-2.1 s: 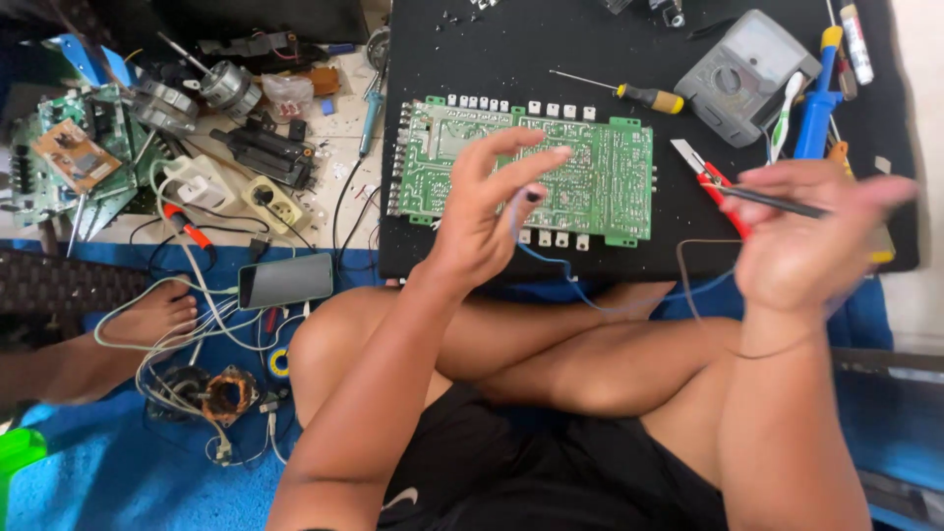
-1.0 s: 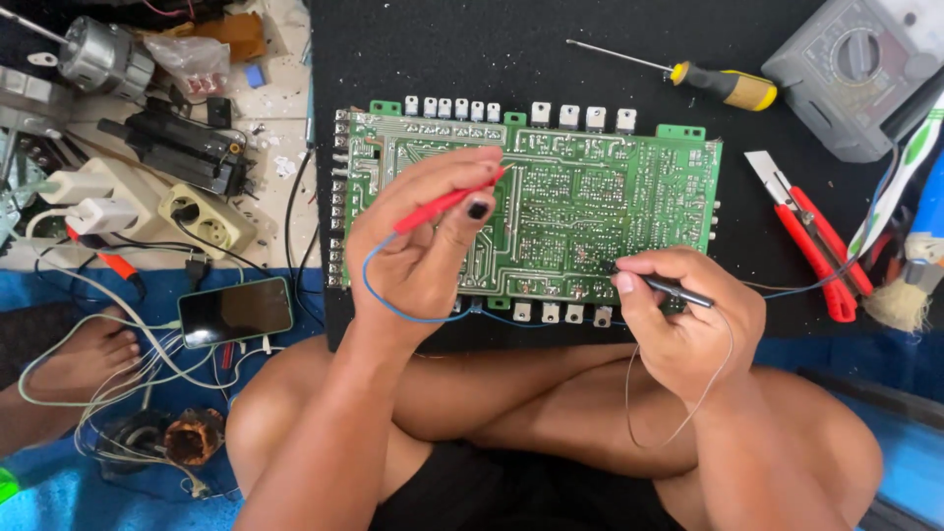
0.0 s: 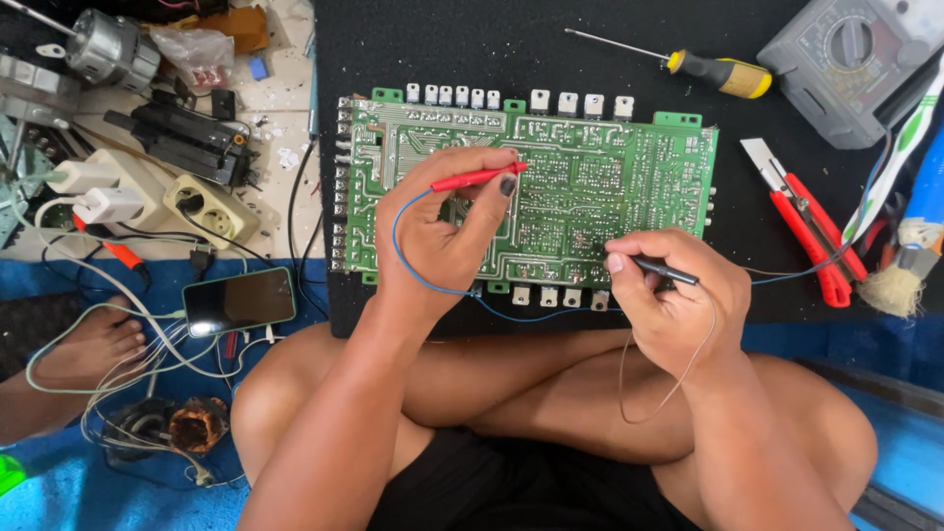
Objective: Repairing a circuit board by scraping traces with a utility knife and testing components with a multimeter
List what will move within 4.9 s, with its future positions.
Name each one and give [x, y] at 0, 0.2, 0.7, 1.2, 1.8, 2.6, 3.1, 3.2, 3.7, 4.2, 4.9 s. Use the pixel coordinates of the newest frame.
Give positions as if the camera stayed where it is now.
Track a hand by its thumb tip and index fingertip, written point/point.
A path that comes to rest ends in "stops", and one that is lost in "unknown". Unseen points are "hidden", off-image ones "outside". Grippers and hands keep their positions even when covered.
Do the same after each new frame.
red multimeter probe: [476, 178] [476, 181] [477, 182] [478, 183] [478, 182] [479, 179] [479, 179] [477, 180] [479, 179] [479, 180] [515, 212]
left hand: [503, 189]/[506, 161] [506, 191]/[507, 167] [504, 195]/[508, 170] [504, 193]/[508, 169] [518, 180]/[514, 171] [517, 178]/[513, 168] [516, 178]/[512, 168] [517, 178]/[513, 168] [517, 178]/[513, 168] [518, 180]/[515, 171] [534, 211]/[537, 195]
right hand: [618, 260]/[617, 251] [614, 260]/[614, 253] [611, 257]/[610, 247] [610, 259]/[609, 250] [612, 248]/[609, 246] [608, 250]/[608, 250] [607, 249]/[607, 249] [604, 251]/[606, 250] [606, 247]/[607, 249] [604, 247]/[605, 247] [618, 242]/[620, 236]

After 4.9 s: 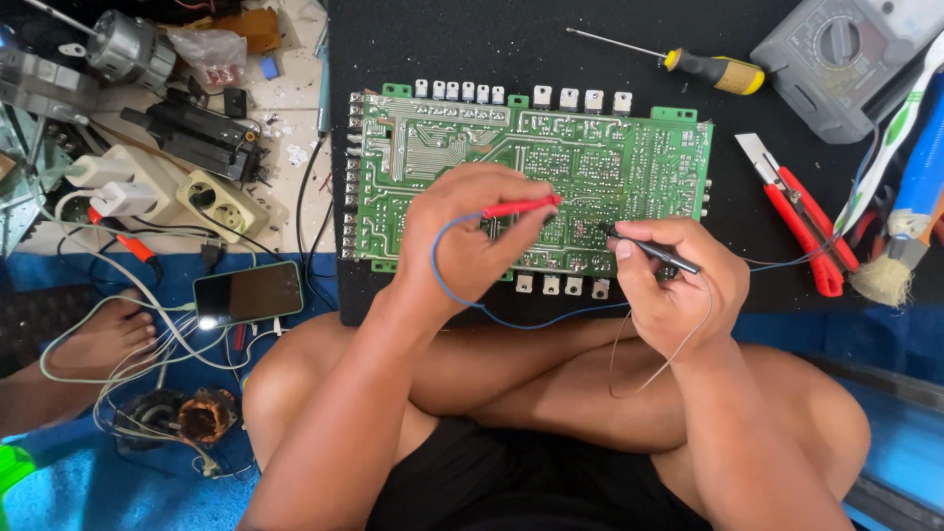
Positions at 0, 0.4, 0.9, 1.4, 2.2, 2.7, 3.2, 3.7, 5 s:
red multimeter probe: [522, 207] [531, 229] [540, 232] stops
left hand: [541, 206]/[544, 190] [557, 226]/[548, 222] [558, 233]/[555, 228] [559, 234]/[558, 229] [564, 235]/[562, 228] [555, 249]/[564, 230] [572, 235]/[567, 227] [566, 232]/[560, 233] [565, 229]/[558, 230]
right hand: [623, 236]/[625, 231] [626, 235]/[621, 235] [621, 235]/[622, 238] [621, 234]/[622, 240] [620, 238]/[613, 240] [637, 253]/[638, 243] [623, 239]/[621, 234] [627, 232]/[620, 233] [617, 232]/[612, 228]

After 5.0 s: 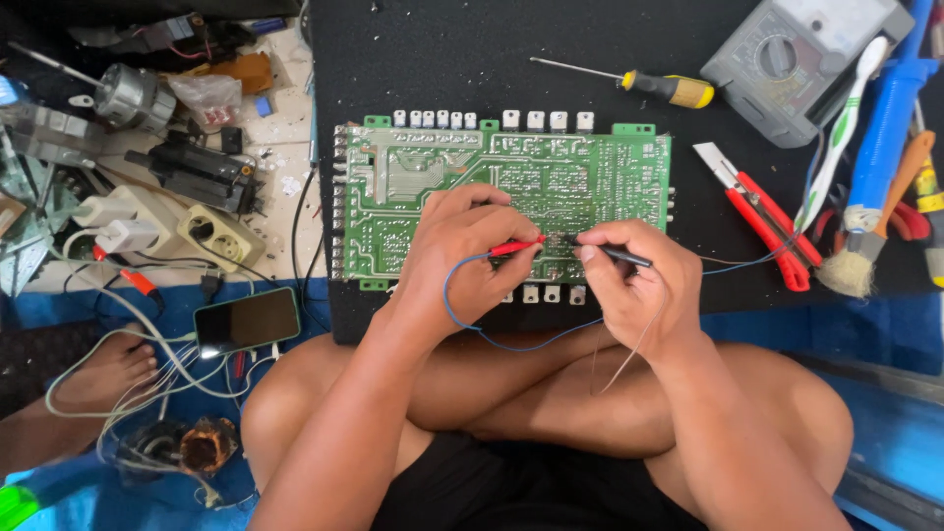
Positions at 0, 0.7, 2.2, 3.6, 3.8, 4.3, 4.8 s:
black multimeter probe: [617, 254] [625, 255] [636, 262] [621, 270] stops

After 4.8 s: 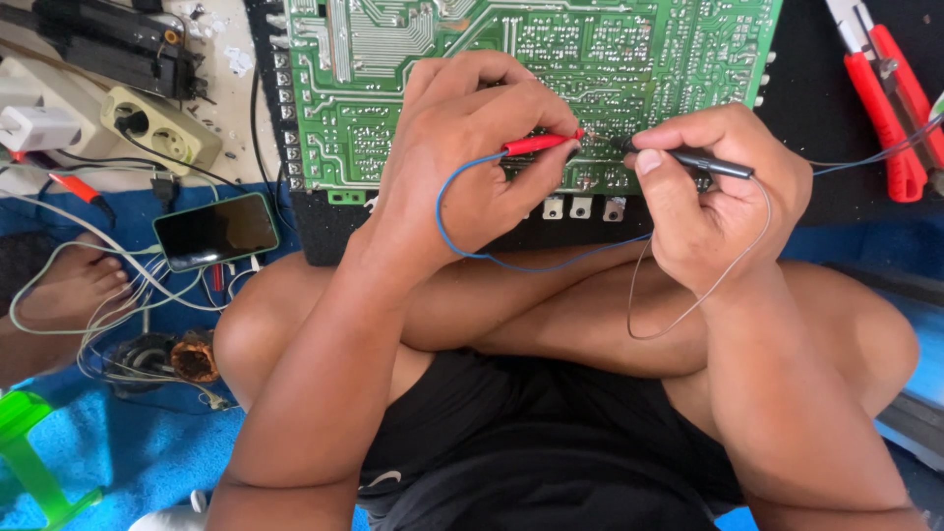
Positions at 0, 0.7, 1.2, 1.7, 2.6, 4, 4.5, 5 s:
right hand: [658, 151]/[651, 142] [658, 151]/[651, 143] [660, 154]/[650, 147] [656, 155]/[649, 148] [639, 157]/[642, 153] [643, 163]/[638, 152] stops

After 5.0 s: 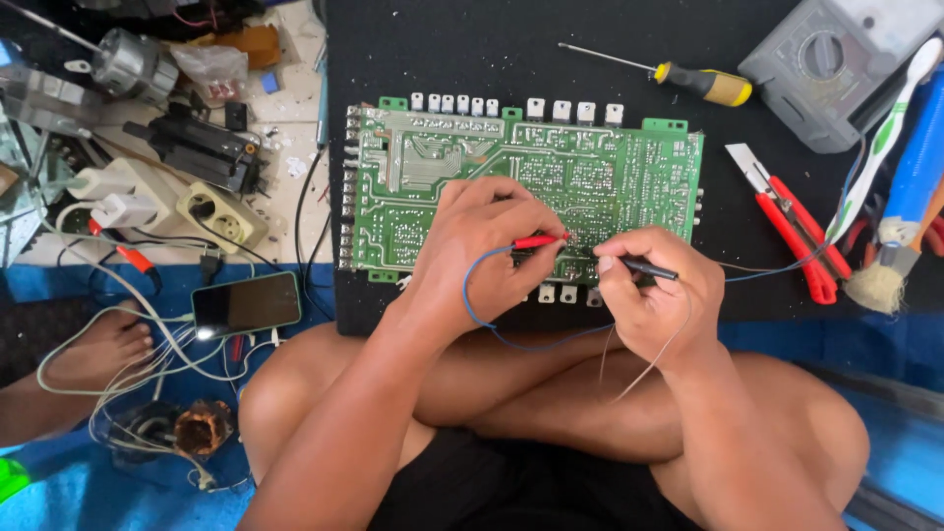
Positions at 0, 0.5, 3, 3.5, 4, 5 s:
red multimeter probe: [540, 240] [539, 242] hidden [564, 210] [530, 243] [529, 241]
black multimeter probe: [642, 267] [646, 266] hidden hidden [672, 211] [685, 265]
left hand: [550, 252]/[556, 241] [549, 251]/[556, 240] [563, 249]/[567, 242] [573, 232]/[573, 218] [545, 250]/[540, 253] [548, 242]/[551, 234]

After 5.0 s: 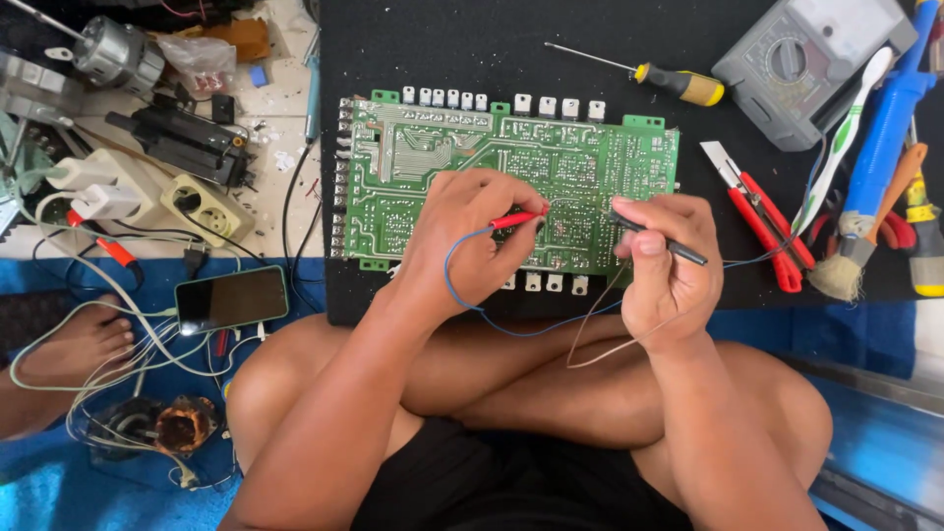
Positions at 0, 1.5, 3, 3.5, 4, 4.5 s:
red multimeter probe: [516, 220] [524, 222] [518, 210] [513, 193] [497, 181] [488, 174]
black multimeter probe: [661, 239] [629, 248] [683, 221] [681, 221] [677, 218] [664, 204]
left hand: [534, 221]/[537, 212] [548, 225]/[536, 219] [536, 211]/[543, 199] [533, 189]/[537, 178] [523, 177]/[521, 168] [502, 186]/[505, 164]
right hand: [647, 225]/[620, 208] [588, 232]/[589, 235] [659, 207]/[657, 200] [653, 206]/[650, 199] [647, 202]/[645, 197] [641, 199]/[643, 187]

